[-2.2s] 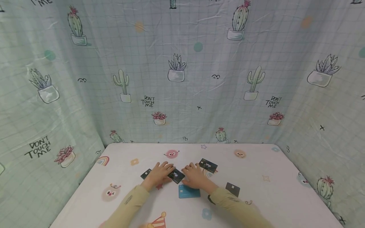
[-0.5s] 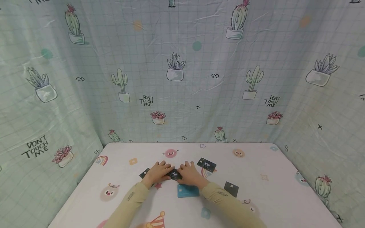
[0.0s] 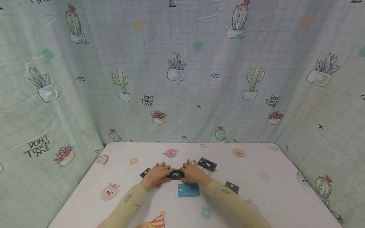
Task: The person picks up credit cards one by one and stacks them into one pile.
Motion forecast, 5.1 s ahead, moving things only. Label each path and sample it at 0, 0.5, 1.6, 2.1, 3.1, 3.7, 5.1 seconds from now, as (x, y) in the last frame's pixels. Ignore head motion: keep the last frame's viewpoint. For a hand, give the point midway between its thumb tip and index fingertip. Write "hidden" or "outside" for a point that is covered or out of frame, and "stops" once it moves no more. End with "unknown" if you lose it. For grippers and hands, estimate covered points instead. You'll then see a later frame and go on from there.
black VIP card: (176, 174) (175, 174) (175, 174) (175, 174) (177, 173) (179, 175) (184, 182)
left hand: (171, 176) (169, 176) (169, 176) (169, 176) (171, 176) (173, 178) (177, 184)
right hand: (179, 176) (179, 176) (179, 176) (178, 176) (180, 175) (182, 176) (188, 182)

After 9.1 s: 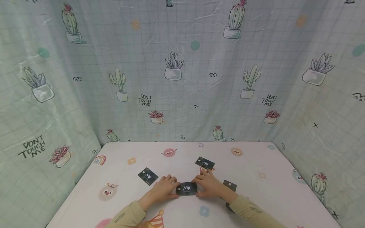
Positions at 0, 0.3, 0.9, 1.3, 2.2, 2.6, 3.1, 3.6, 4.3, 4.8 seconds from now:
left hand: (179, 191) (179, 191) (179, 191) (179, 192) (179, 186) (181, 183) (185, 178) (189, 172) (196, 165) (200, 164)
right hand: (192, 189) (192, 190) (192, 190) (192, 189) (198, 185) (201, 182) (205, 179) (209, 173) (212, 166) (211, 166)

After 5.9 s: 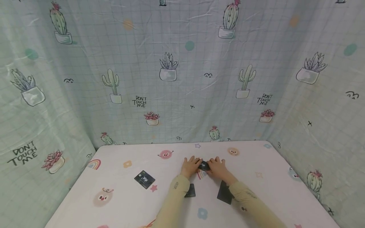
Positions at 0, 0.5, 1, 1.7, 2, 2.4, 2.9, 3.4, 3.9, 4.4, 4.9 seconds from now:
black VIP card: (204, 165) (204, 166) (204, 167) (204, 167) (204, 166) (202, 165) (201, 166) (199, 168) (198, 171) (197, 175) (194, 179)
left hand: (200, 166) (200, 167) (200, 167) (200, 167) (200, 167) (198, 166) (196, 167) (195, 169) (194, 173) (191, 178) (189, 182)
right hand: (206, 168) (208, 169) (206, 169) (206, 169) (206, 169) (205, 167) (203, 168) (201, 170) (201, 173) (199, 177) (198, 180)

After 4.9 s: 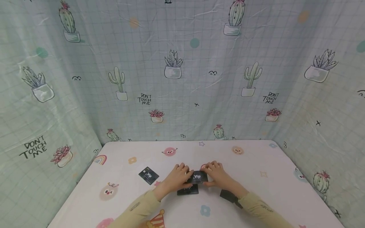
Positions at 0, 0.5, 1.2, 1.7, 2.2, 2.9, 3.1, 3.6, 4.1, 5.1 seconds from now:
black VIP card: (197, 177) (193, 180) (189, 184) (188, 185) stops
left hand: (192, 179) (188, 183) (183, 187) (180, 188) stops
right hand: (201, 178) (197, 181) (195, 185) (194, 186) stops

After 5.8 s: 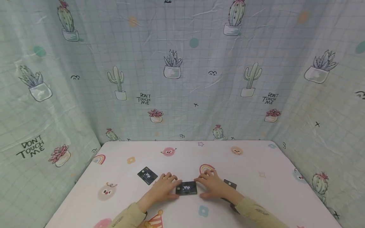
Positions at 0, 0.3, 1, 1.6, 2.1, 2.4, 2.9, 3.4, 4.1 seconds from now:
plain black chip card: (230, 185) (230, 185) (230, 185) (230, 185) (228, 192) (229, 192) (228, 192) (227, 193) (225, 193)
left hand: (180, 190) (181, 188) (193, 194) (211, 194) (224, 193) (226, 193) (224, 197) (222, 199) (221, 197)
right hand: (195, 189) (198, 189) (208, 188) (221, 188) (228, 188) (230, 187) (229, 188) (228, 193) (227, 193)

